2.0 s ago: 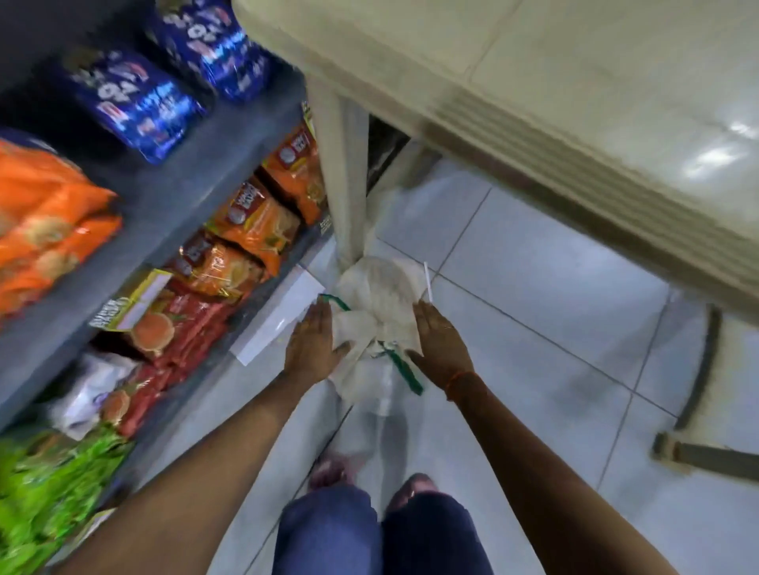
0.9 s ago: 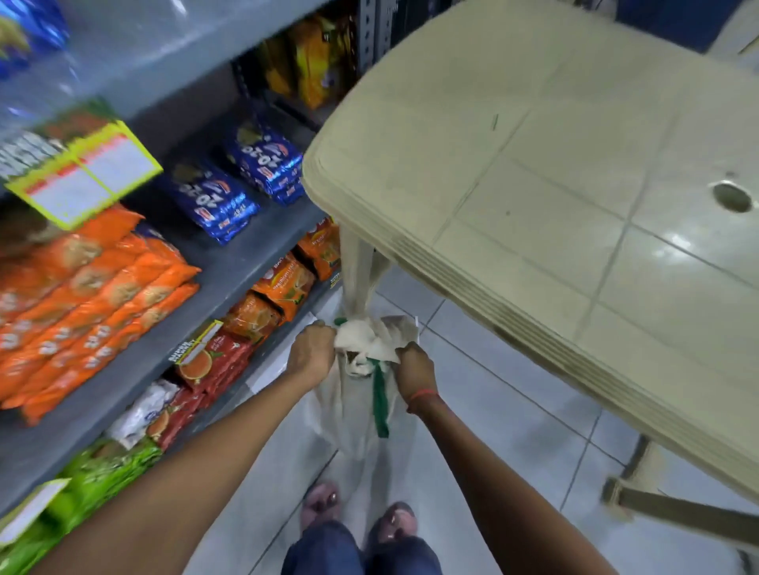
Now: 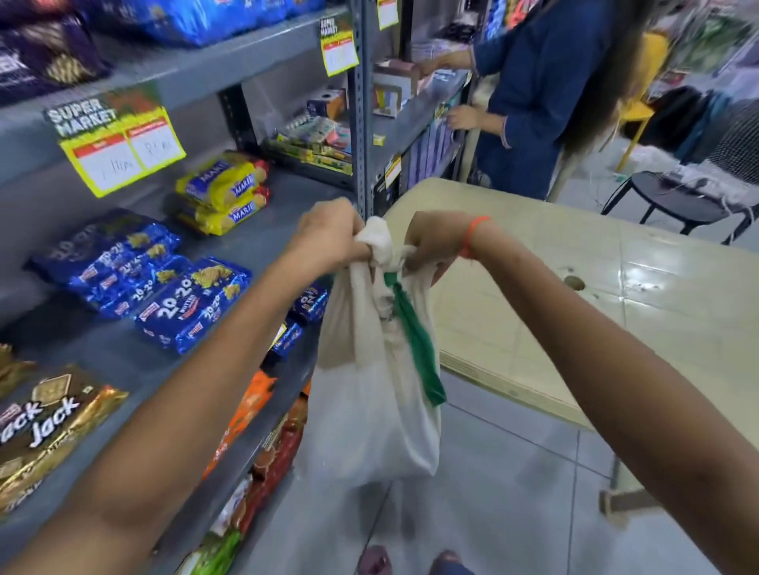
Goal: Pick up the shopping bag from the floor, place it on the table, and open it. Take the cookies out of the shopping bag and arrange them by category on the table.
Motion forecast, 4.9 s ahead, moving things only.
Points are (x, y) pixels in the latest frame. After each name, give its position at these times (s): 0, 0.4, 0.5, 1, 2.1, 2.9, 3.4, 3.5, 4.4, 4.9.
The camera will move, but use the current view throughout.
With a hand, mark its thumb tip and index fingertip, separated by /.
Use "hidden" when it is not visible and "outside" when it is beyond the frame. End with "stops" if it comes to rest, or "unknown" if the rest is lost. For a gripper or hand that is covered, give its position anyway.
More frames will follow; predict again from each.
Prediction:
white cloth shopping bag with green drawstring: (374, 368) (409, 249) (429, 223) (441, 228) (431, 230) (427, 235) stops
left hand: (367, 249)/(355, 256) (401, 168)/(390, 172) (413, 154)/(405, 158) (401, 210)/(397, 213) (411, 224)/(408, 219) (413, 219)/(405, 212) (413, 218)/(411, 208) (420, 224)/(422, 215) (425, 227)/(430, 222) (412, 279)/(416, 230)
right hand: (407, 271)/(421, 271) (451, 175)/(458, 182) (460, 160)/(464, 167) (460, 215)/(468, 219) (448, 223)/(445, 223) (448, 220)/(444, 208) (458, 221)/(457, 215) (451, 218)/(450, 211) (431, 245)/(435, 247) (438, 297)/(458, 256)

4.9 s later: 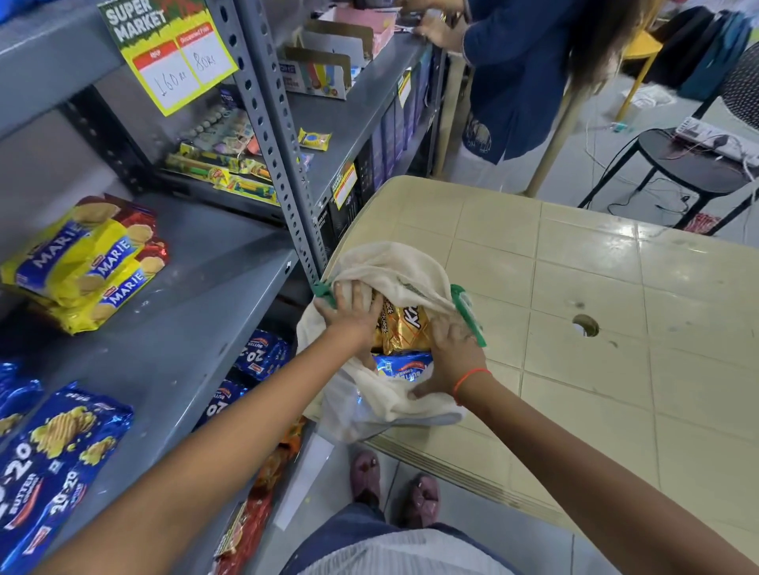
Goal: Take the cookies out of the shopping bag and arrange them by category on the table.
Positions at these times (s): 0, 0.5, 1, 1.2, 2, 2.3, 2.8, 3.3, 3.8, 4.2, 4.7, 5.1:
white cloth shopping bag with green drawstring: (385, 346) (379, 339) (377, 312) (375, 316) (378, 317) (380, 310) (379, 314) stops
gold Krackjack biscuit pack: (407, 327) (407, 327) (407, 327) (407, 327) (407, 327) (407, 327) (407, 327) (399, 282) (383, 285) (471, 299) (527, 307) (524, 301)
left hand: (373, 367)/(377, 288) (370, 363)/(365, 284) (358, 311)/(361, 240) (359, 306)/(360, 263) (354, 304)/(368, 262) (346, 297)/(364, 234) (336, 351)/(337, 273) (412, 276)/(381, 269) (377, 255)/(368, 271) (458, 286)/(445, 298) (503, 316)/(502, 315) (499, 301)/(498, 305)
right hand: (410, 396)/(435, 324) (391, 396)/(426, 313) (377, 332)/(417, 273) (380, 337)/(414, 288) (405, 302)/(412, 272) (409, 303)/(423, 234) (413, 360)/(439, 292) (391, 306)/(408, 291) (405, 267)/(403, 289) (479, 295)/(477, 302) (535, 320)/(535, 311) (518, 305)/(537, 290)

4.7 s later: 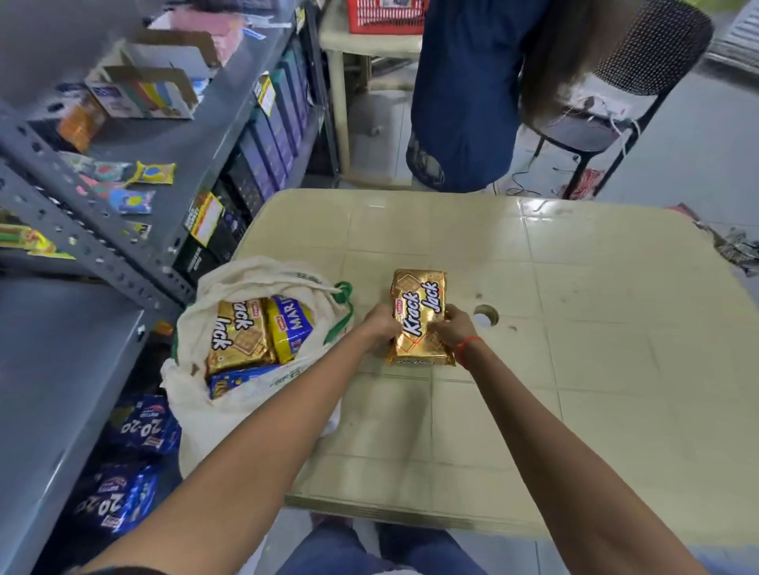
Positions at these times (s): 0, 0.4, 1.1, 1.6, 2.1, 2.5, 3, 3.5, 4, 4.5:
gold Krackjack biscuit pack: (237, 333) (237, 333) (240, 338) (238, 337) (310, 361) (402, 410) (411, 425) (412, 432) stops
left hand: (398, 330)/(400, 327) (391, 316)/(393, 319) (215, 355)/(209, 348) (215, 320)/(209, 328) (290, 357)/(294, 365) (388, 412)/(382, 400) (396, 414)/(387, 398) (273, 332)/(273, 334) (230, 422)/(232, 367) (235, 409)/(230, 359)
right hand: (430, 328)/(432, 316) (411, 315)/(429, 294) (243, 345)/(263, 344) (249, 331)/(258, 330) (302, 360)/(308, 366) (407, 405)/(409, 404) (416, 412)/(435, 399) (300, 323)/(308, 321) (257, 411)/(261, 375) (240, 401)/(261, 374)

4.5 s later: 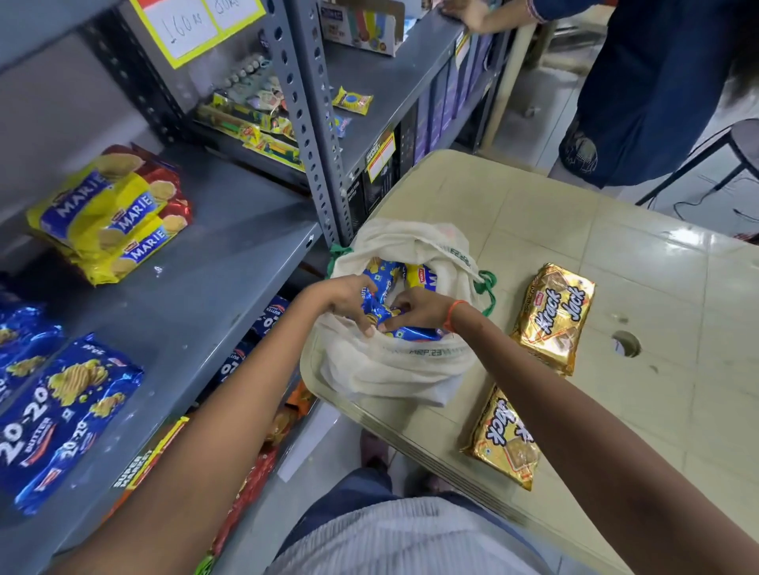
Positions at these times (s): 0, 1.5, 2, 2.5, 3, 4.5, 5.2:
blue 20-20 butter cookie pack: (382, 311) (649, 325) (635, 345) stops
blue 20-20 butter cookie pack: (382, 275) (382, 275) (382, 275) (382, 275) (382, 275) (357, 288) (512, 359)
yellow and red Marie biscuit pack: hidden hidden hidden hidden (402, 337) (420, 337) (420, 337)
left hand: (372, 335)/(372, 290) (650, 308)/(633, 296) (621, 352)/(621, 344) (499, 294)/(483, 299) (371, 347)/(358, 312) (341, 275)/(345, 281) (484, 345)/(479, 338)
right hand: (381, 329)/(409, 314) (650, 336)/(655, 333) (656, 364)/(657, 350) (526, 297)/(520, 296) (414, 359)/(430, 328) (372, 288)/(368, 294) (519, 345)/(520, 347)

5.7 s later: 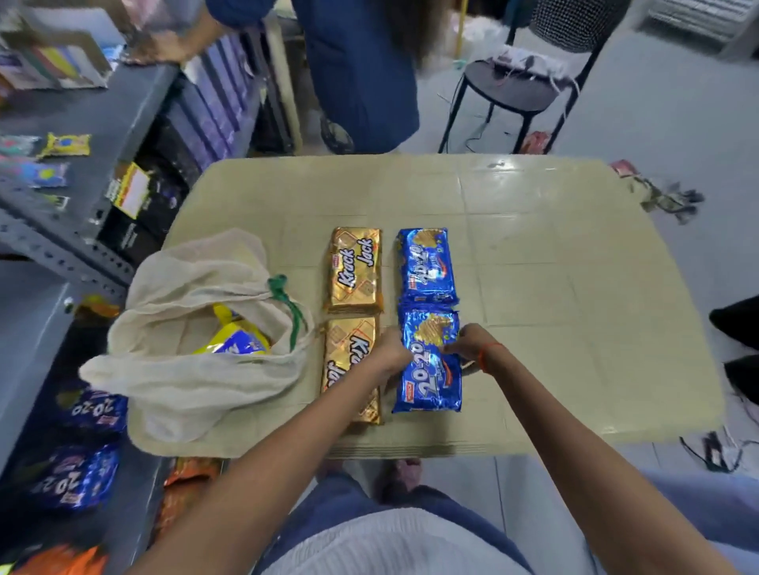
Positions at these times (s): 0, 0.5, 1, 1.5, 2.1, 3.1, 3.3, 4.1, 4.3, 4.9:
yellow and red Marie biscuit pack: (235, 344) (235, 344) (235, 344) (197, 388) (178, 317) (472, 263) (488, 262) (498, 262) stops
left hand: (413, 358)/(412, 349) (365, 323)/(365, 321) (206, 360)/(192, 348) (192, 436)/(137, 370) (194, 353)/(175, 318) (459, 264)/(453, 247) (479, 270)/(479, 257) (386, 258)/(386, 265) (292, 287)/(290, 302) (190, 313)/(192, 279)
right hand: (441, 355)/(448, 349) (381, 322)/(396, 310) (229, 331)/(228, 320) (233, 399)/(195, 349) (163, 330)/(199, 298) (486, 263)/(487, 268) (506, 265)/(507, 258) (413, 255)/(410, 256) (321, 273)/(320, 279) (220, 321)/(224, 297)

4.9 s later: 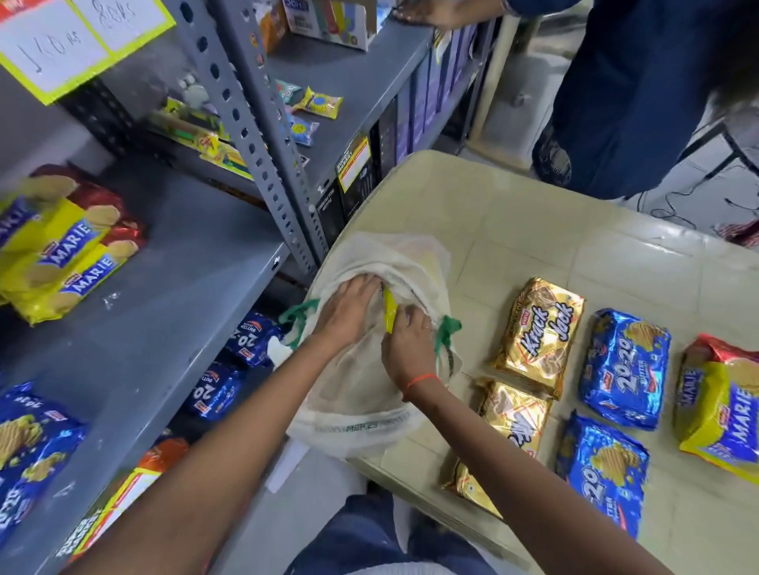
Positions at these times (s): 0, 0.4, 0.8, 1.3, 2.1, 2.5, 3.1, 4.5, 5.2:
white cloth shopping bag with green drawstring: (368, 344) (387, 320) stops
blue 20-20 butter cookie pack: (602, 477) (602, 477) (602, 477) (602, 477) (602, 477) (602, 477) (602, 477) (654, 376) (661, 377)
yellow and red Marie biscuit pack: (389, 308) (389, 308) (409, 299) (412, 309) (445, 359) (632, 469) (727, 563) (710, 561) (710, 561)
left hand: (364, 309)/(376, 275) (394, 287)/(401, 264) (409, 300)/(386, 297) (404, 292)/(386, 284) (445, 371)/(436, 358) (607, 485)/(619, 467) outside/(722, 553) (628, 372)/(631, 362) (708, 456)/(688, 451)
right hand: (393, 334)/(401, 308) (426, 295)/(452, 292) (439, 304)/(441, 300) (440, 307)/(441, 320) (467, 355)/(476, 361) (652, 464)/(652, 466) (742, 559)/(740, 560) (667, 383)/(674, 374) (745, 456)/outside

